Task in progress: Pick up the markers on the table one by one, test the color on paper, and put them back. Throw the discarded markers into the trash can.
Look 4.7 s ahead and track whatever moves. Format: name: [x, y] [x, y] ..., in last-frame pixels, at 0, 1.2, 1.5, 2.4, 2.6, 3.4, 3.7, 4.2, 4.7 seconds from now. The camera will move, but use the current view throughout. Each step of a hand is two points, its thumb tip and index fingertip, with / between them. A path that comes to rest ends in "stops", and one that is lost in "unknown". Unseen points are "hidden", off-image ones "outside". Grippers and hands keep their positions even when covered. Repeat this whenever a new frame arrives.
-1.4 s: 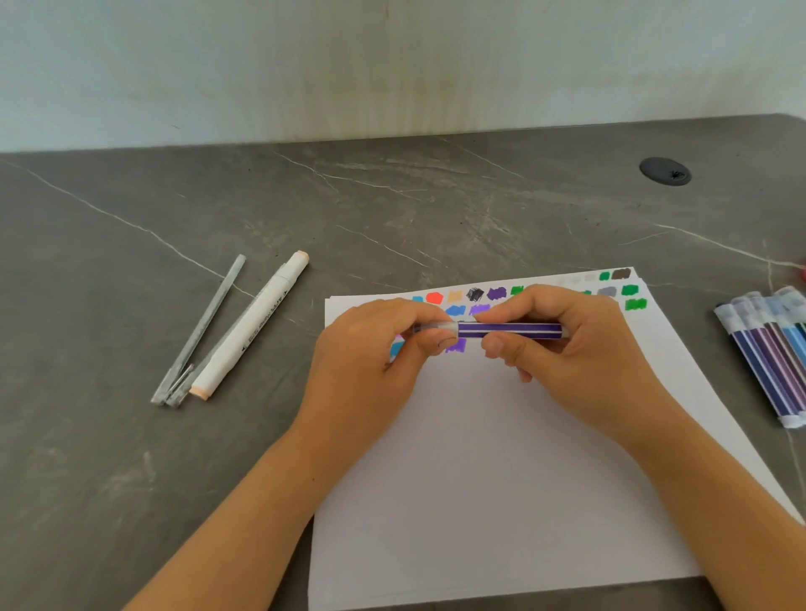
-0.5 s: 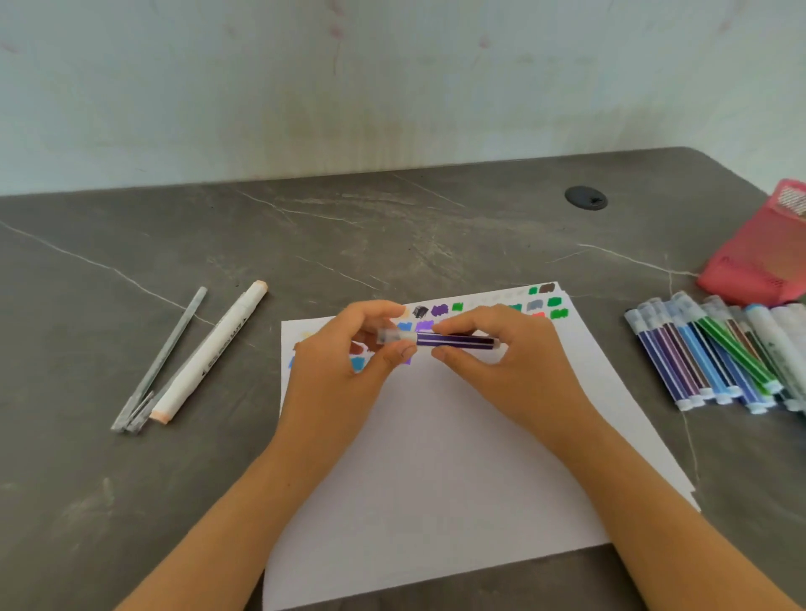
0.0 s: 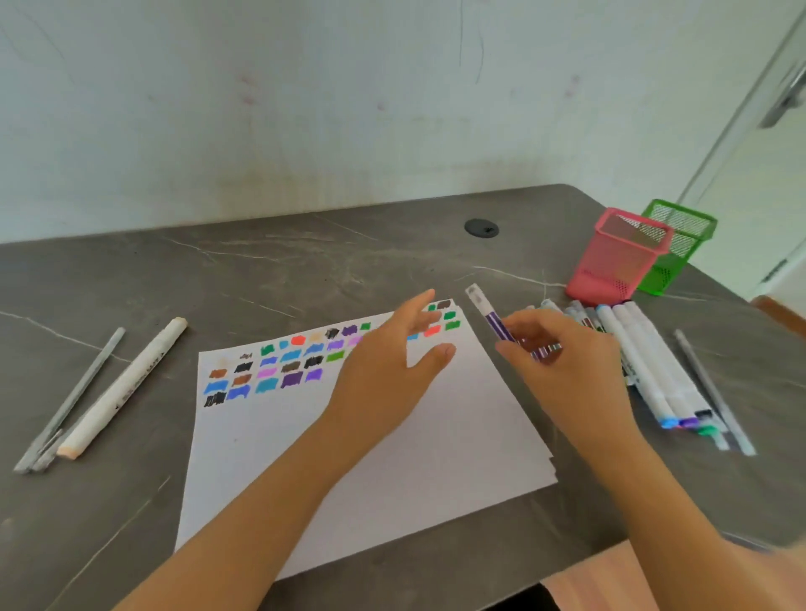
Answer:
purple striped marker: [496, 322] [580, 362] stops
white marker with peach ends: [123, 387] [123, 387] [123, 387] [123, 387] [90, 366] [115, 371] [113, 370] [127, 364] outside
pair of thin gray pens: [69, 402] [69, 402] [69, 402] [101, 369] [102, 369] [114, 368] [89, 390] [53, 411] outside
left hand: [457, 338]/[436, 282] [372, 364]/[354, 313] [211, 380]/[180, 330] [123, 388]/[98, 340] [136, 386]/[102, 344] [148, 378]/[128, 386] [157, 373]/[110, 399] [85, 357]/[106, 377] outside
right hand: [499, 340]/[498, 322] [411, 366]/[409, 340] [299, 360]/[298, 330] [201, 356]/[182, 315] [205, 354]/[188, 315] [156, 349]/[182, 324] [140, 341]/[170, 324] [151, 328]/[163, 315] [1, 392]/[21, 353]

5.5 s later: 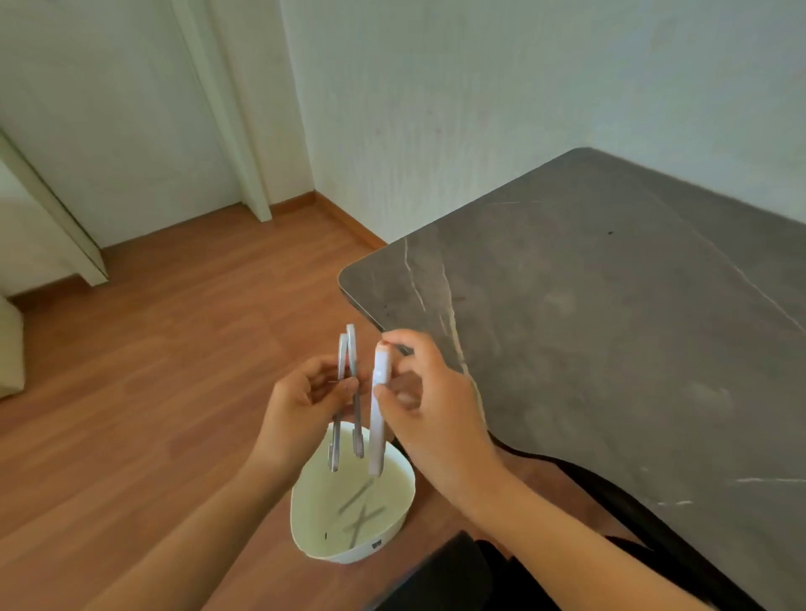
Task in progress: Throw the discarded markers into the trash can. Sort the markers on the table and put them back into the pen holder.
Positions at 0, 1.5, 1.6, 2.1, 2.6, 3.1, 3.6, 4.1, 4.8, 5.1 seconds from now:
white marker with peach ends: [379, 409] [372, 539] [372, 539] hidden hidden hidden hidden hidden hidden hidden
pair of thin gray pens: [346, 398] [362, 545] [362, 545] hidden hidden hidden hidden hidden hidden hidden
left hand: [349, 385]/[357, 368] [446, 326]/[440, 289] [490, 330]/[482, 291] [791, 403]/[778, 331] outside outside unknown
right hand: [378, 380]/[377, 340] [509, 346]/[509, 311] [555, 353]/[556, 315] outside outside unknown

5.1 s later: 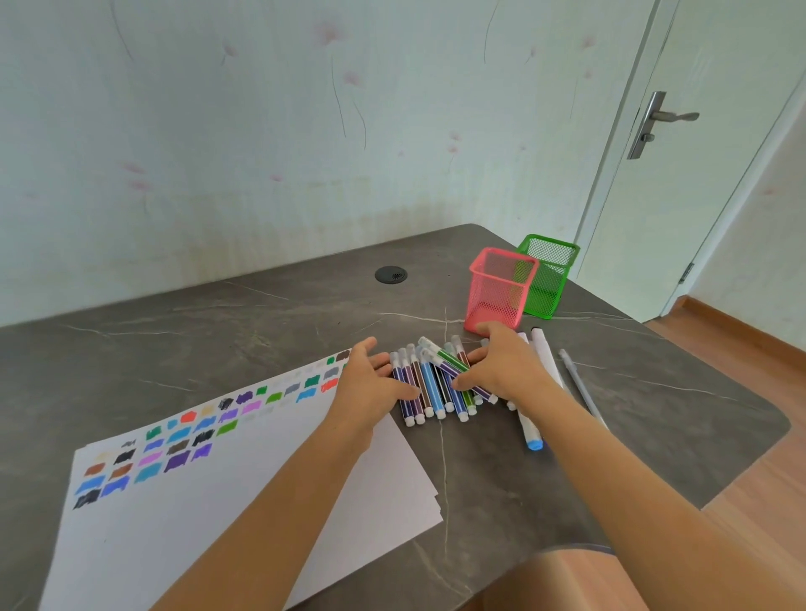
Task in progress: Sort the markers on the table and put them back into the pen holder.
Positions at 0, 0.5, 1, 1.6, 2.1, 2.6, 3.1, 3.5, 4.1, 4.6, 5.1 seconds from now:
purple striped marker: [460, 377] [447, 378] [452, 399] [453, 398] [451, 391] [450, 390] [468, 378] [510, 356] [536, 235] [527, 246] [528, 263]
bunch of striped color markers: [435, 380] [421, 376] [424, 381] [425, 384] [421, 384] [418, 383] [425, 364] [453, 311] [486, 225] [485, 239] [487, 242]
light green striped marker: [463, 393] [434, 389] [431, 393] hidden hidden hidden [420, 384] stops
left hand: [418, 387]/[376, 338] [420, 373]/[377, 342] [425, 374]/[388, 343] [425, 370]/[409, 343] [417, 360]/[399, 335] [411, 354]/[391, 332] [405, 339]/[393, 316] [434, 270]/[427, 246] [469, 207]/[457, 182] [472, 217]/[464, 198] [483, 212]/[476, 187]
right hand: [450, 390]/[473, 330] [429, 384]/[456, 353] [427, 385]/[438, 356] [428, 383]/[428, 362] [422, 370]/[423, 356] [419, 359]/[416, 352] [441, 347]/[442, 333] [484, 320]/[488, 298] [512, 209]/[519, 187] [501, 228]/[504, 204] [497, 237]/[507, 208]

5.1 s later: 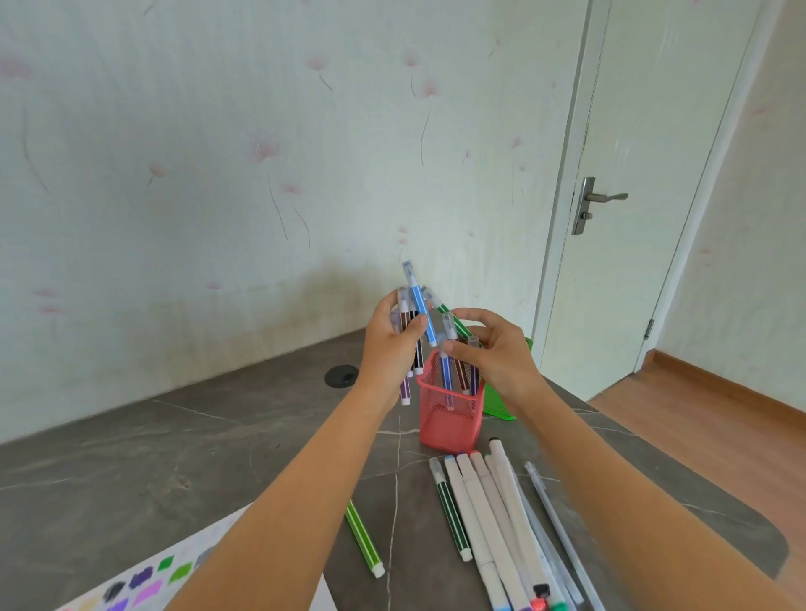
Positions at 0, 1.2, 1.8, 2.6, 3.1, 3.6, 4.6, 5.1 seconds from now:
bunch of striped color markers: [431, 350] [462, 339] [465, 346] [448, 403] stops
light green striped marker: [361, 534] [361, 534] [361, 534] [361, 534] [361, 534] [361, 534] [353, 517] [336, 425]
dark green striped marker: [450, 509] [450, 509] [450, 509] [450, 509] [450, 509] [450, 509] [445, 504] [432, 447]
left hand: [425, 317]/[417, 291] [485, 318]/[480, 287] [480, 325]/[479, 294] [476, 349]/[456, 315] [460, 353]/[459, 344] [378, 452]/[378, 433] [327, 510]/[327, 495] [335, 388]/[327, 359]
right hand: [441, 345]/[448, 314] [486, 300]/[485, 276] [483, 313]/[479, 301] [500, 357]/[491, 347] [491, 386]/[477, 372] [460, 446]/[445, 426] [426, 494]/[421, 450] [417, 416]/[425, 389]

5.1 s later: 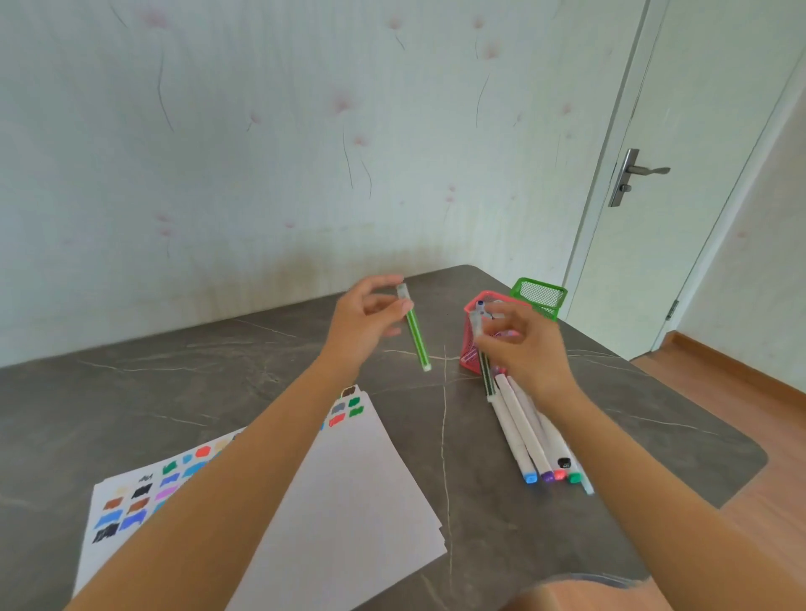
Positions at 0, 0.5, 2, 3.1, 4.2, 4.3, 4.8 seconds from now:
light green striped marker: [414, 328] [502, 268] hidden hidden hidden hidden hidden
dark green striped marker: [484, 357] [530, 276] hidden hidden hidden hidden hidden
bunch of thick white markers: [535, 431] [535, 431] [535, 424] [526, 425] [602, 305] [603, 282] [579, 221]
left hand: [411, 303]/[403, 281] [499, 245]/[496, 226] [538, 406]/[512, 382] [528, 427]/[513, 402] [595, 313]/[586, 283] [596, 289]/[588, 258] [569, 233]/[564, 205]
right hand: [474, 330]/[481, 311] [535, 257]/[542, 227] [563, 412]/[561, 385] [521, 411]/[535, 405] [600, 293]/[596, 284] [601, 272]/[596, 260] [577, 219]/[576, 203]

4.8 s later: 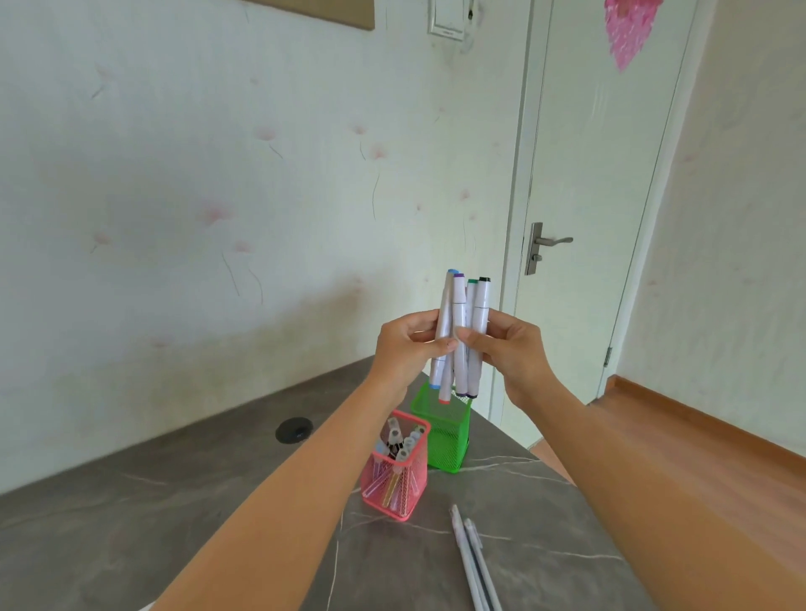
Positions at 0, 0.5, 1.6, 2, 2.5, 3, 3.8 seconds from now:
bunch of thick white markers: [461, 335] [443, 369] [445, 416] stops
bunch of thin gray pens: [475, 563] [475, 563] [475, 563] [481, 570] [480, 568] [479, 429] [445, 350]
left hand: [456, 345]/[449, 313] [443, 383]/[435, 355] [466, 547]/[459, 491] [484, 600]/[448, 543] [483, 581]/[479, 549] [486, 436]/[481, 404] [449, 356]/[449, 345]
right hand: [460, 331]/[459, 312] [442, 375]/[444, 359] [481, 514]/[482, 484] [487, 580]/[484, 546] [473, 562]/[472, 542] [480, 423]/[484, 398] [453, 345]/[450, 335]

